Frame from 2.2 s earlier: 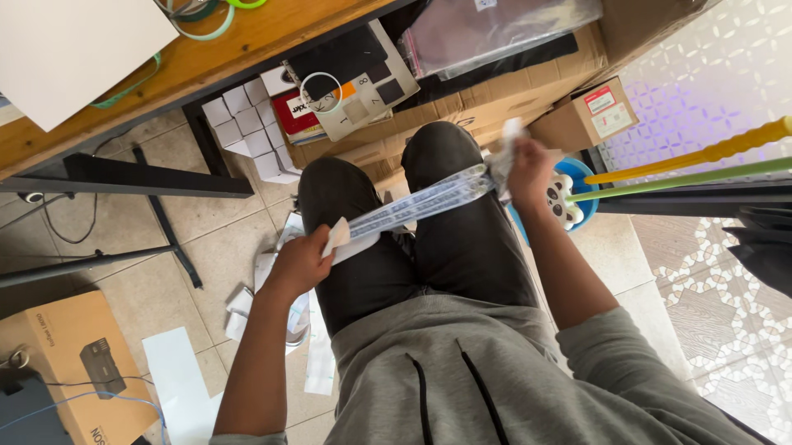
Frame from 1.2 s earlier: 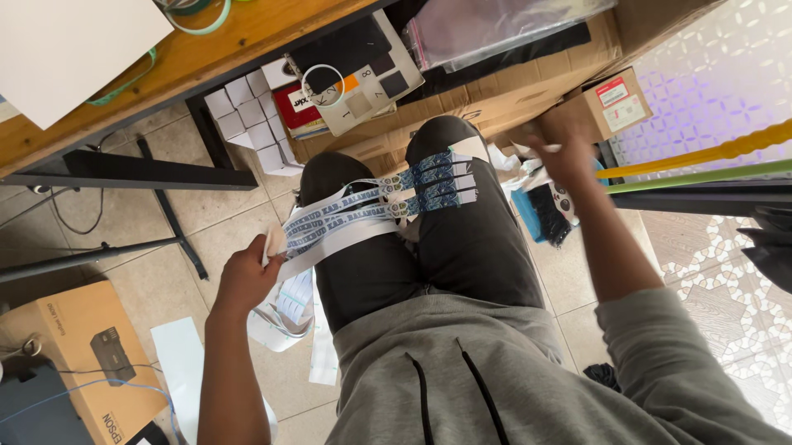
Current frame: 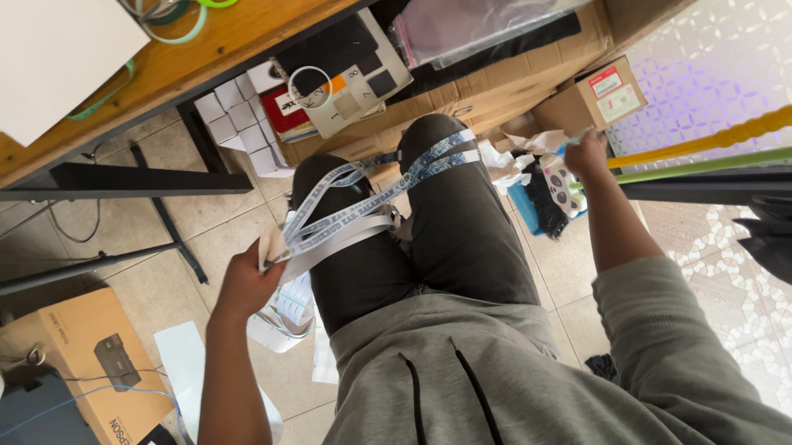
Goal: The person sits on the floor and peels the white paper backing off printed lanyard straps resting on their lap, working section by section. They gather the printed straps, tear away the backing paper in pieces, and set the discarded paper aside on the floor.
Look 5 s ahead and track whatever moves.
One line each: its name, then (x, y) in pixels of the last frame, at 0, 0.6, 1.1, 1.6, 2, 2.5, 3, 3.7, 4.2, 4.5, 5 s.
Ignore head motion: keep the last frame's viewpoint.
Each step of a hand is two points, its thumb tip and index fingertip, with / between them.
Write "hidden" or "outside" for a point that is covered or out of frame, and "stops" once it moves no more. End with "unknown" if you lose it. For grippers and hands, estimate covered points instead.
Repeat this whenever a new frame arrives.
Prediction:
bunch of blue printed lanyard straps: (365, 204) (427, 174) (424, 197) (431, 200) (472, 178) (462, 194) (463, 210) (481, 210) (492, 211) (499, 211) (508, 197)
torn backing paper piece: (269, 247) (358, 147) (355, 167) (308, 124) (363, 161) (374, 157) (577, 140) hidden hidden hidden hidden
torn backing paper piece: hidden hidden hidden hidden (426, 254) (426, 254) (426, 254) (426, 254) (426, 254) (426, 254) (420, 273)
left hand: (283, 260)/(278, 243) (408, 193)/(406, 152) (382, 188)/(370, 174) (347, 141)/(357, 143) (391, 187)/(378, 198) (365, 141)/(383, 150) (563, 140)/(564, 134) (537, 125)/(535, 118) (395, 161)/(393, 158) (419, 225)/(431, 212) (436, 225)/(439, 203)
right hand: (573, 128)/(580, 129) (395, 226)/(399, 186) (433, 213)/(425, 203) (447, 205)/(439, 204) (573, 145)/(546, 142) (522, 224)/(524, 234) (457, 267)/(460, 265) (546, 216)/(551, 215) (590, 211)/(596, 209) (592, 193)/(595, 194) (609, 162)/(614, 166)

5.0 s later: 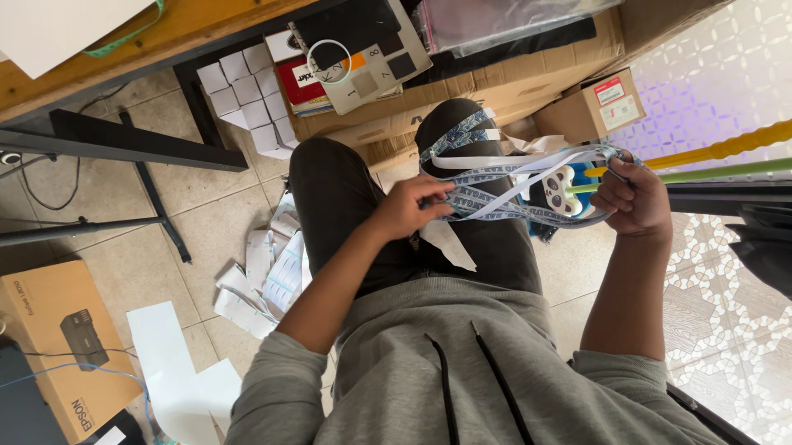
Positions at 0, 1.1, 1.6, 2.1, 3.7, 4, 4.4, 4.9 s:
bunch of blue printed lanyard straps: (520, 188) (528, 178) (487, 157) (510, 165) hidden (514, 213) (506, 235) (508, 228)
torn backing paper piece: (448, 244) (455, 239) (443, 198) hidden (441, 123) (624, 114) (631, 158) hidden
left hand: (447, 211)/(452, 189) (452, 193)/(442, 183) (365, 160)/(366, 161) (310, 147)/(296, 139) (409, 93)/(428, 101) (580, 44)/(590, 53) (591, 118)/(591, 114) (589, 140)/(601, 118)
right hand: (619, 161)/(624, 165) (654, 136)/(632, 140) (583, 128)/(583, 139) (631, 109)/(610, 110) unknown

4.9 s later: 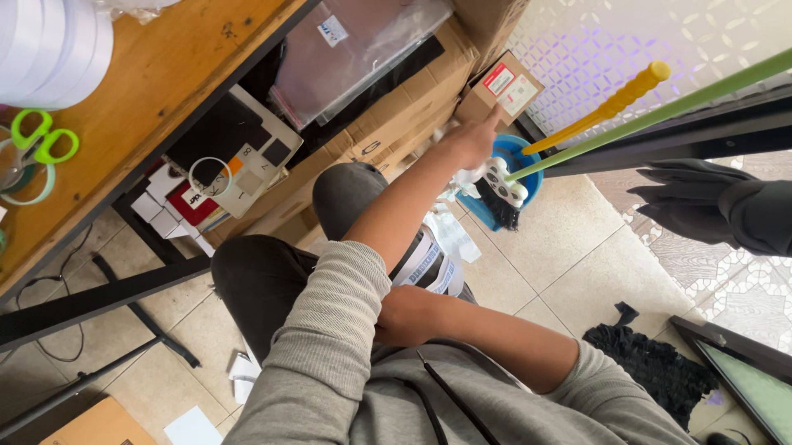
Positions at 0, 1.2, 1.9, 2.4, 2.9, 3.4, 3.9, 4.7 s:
bunch of blue printed lanyard straps: (427, 262) (403, 252) (460, 192) (459, 195) (462, 203) (492, 224) (348, 214) outside
left hand: (491, 135)/(497, 108) (484, 126)/(505, 78) (480, 94)/(510, 101) (482, 132)/(483, 105) (495, 118)/(499, 115) (474, 221)/(501, 194) (311, 225)/(292, 220) outside
right hand: (367, 333)/(359, 324) (376, 295)/(395, 286) (478, 162)/(489, 150) (494, 153)/(490, 154) (480, 186)/(483, 172) (508, 200)/(490, 192) (393, 225)/(374, 189) outside

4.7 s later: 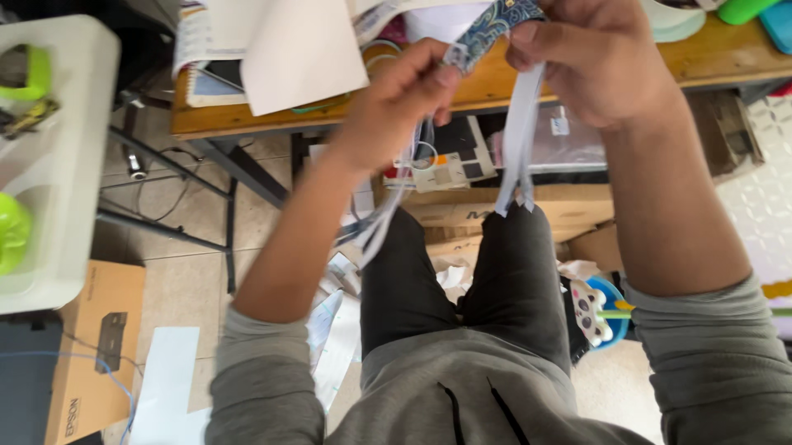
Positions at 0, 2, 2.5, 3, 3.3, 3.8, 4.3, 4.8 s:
bunch of blue printed lanyard straps: (489, 37) outside hidden hidden hidden hidden hidden hidden
left hand: (454, 77)/(466, 72) (306, 31)/(296, 24) (289, 238)/(286, 235) (348, 319)/(335, 316) (355, 306)/(349, 302) (364, 309)/(360, 304) (356, 308)/(351, 304) (366, 306)/(362, 302)
right hand: (526, 41)/(518, 12) outside (388, 169)/(389, 156) (373, 280)/(363, 259) (388, 278)/(379, 256) (402, 275)/(393, 252) (352, 257)/(350, 242) (354, 246)/(351, 229)

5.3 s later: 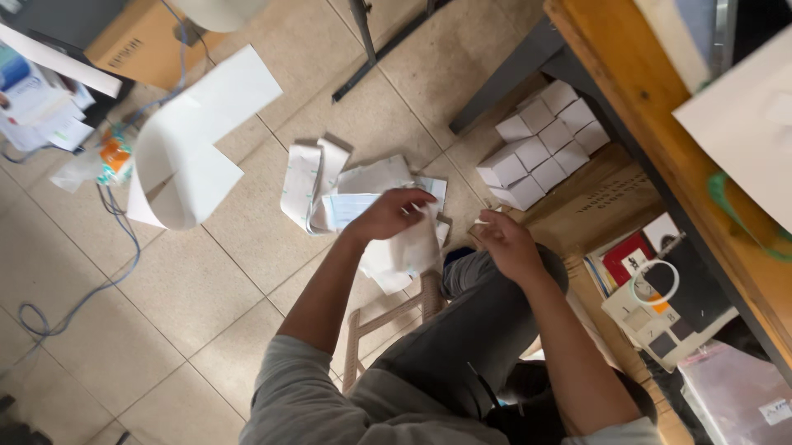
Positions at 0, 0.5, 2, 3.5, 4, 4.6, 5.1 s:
long paper-backed lanyard strip: (406, 253) (573, 351) (548, 358) (574, 410) (575, 409) (575, 406) (582, 416)
small crumpled backing paper scrap: hidden hidden hidden hidden hidden (502, 304) (535, 330)
left hand: (424, 215)/(435, 202) (589, 346)/(634, 321) (502, 252)/(504, 249) (501, 375)/(511, 364) (529, 325)/(522, 318) (501, 309)/(503, 299) (525, 337)/(532, 323)
right hand: (479, 228)/(484, 208) (636, 340)/(646, 325) (564, 379)/(600, 364) (523, 377)/(553, 348) (503, 365)/(550, 340) (521, 348)/(535, 337) (560, 349)/(563, 345)

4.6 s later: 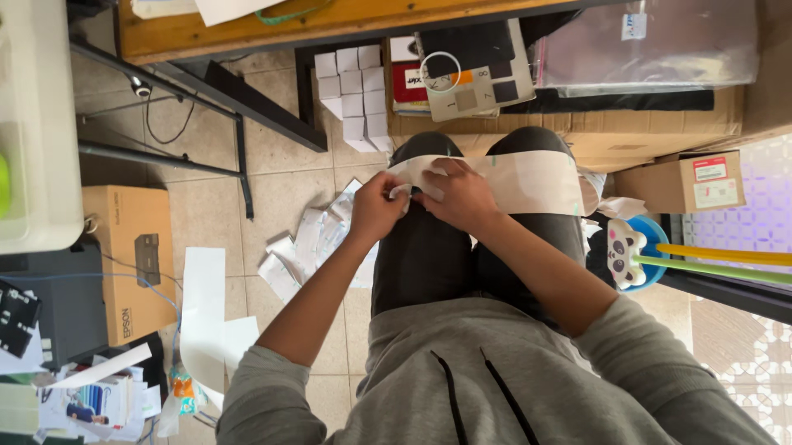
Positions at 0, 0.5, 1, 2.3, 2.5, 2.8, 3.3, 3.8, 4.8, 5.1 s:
small crumpled backing paper scrap: (400, 189) (419, 176) (395, 174) (438, 170) (431, 165) hidden hidden hidden hidden hidden
left hand: (401, 192)/(399, 186) (418, 187)/(414, 175) (384, 158)/(385, 159) (423, 158)/(428, 130) (403, 163)/(413, 128) (441, 176)/(434, 144) (405, 147)/(407, 132) (413, 164)/(409, 146) (404, 218)/(411, 194) (390, 223)/(404, 209)
right hand: (424, 195)/(428, 180) (444, 166)/(446, 163) (434, 180)/(446, 159) (431, 176)/(439, 141) (446, 170)/(445, 146) (662, 154)/(635, 152) (638, 173)/(690, 173) (437, 212)/(457, 140) (428, 197)/(435, 156) (425, 227)/(420, 173)

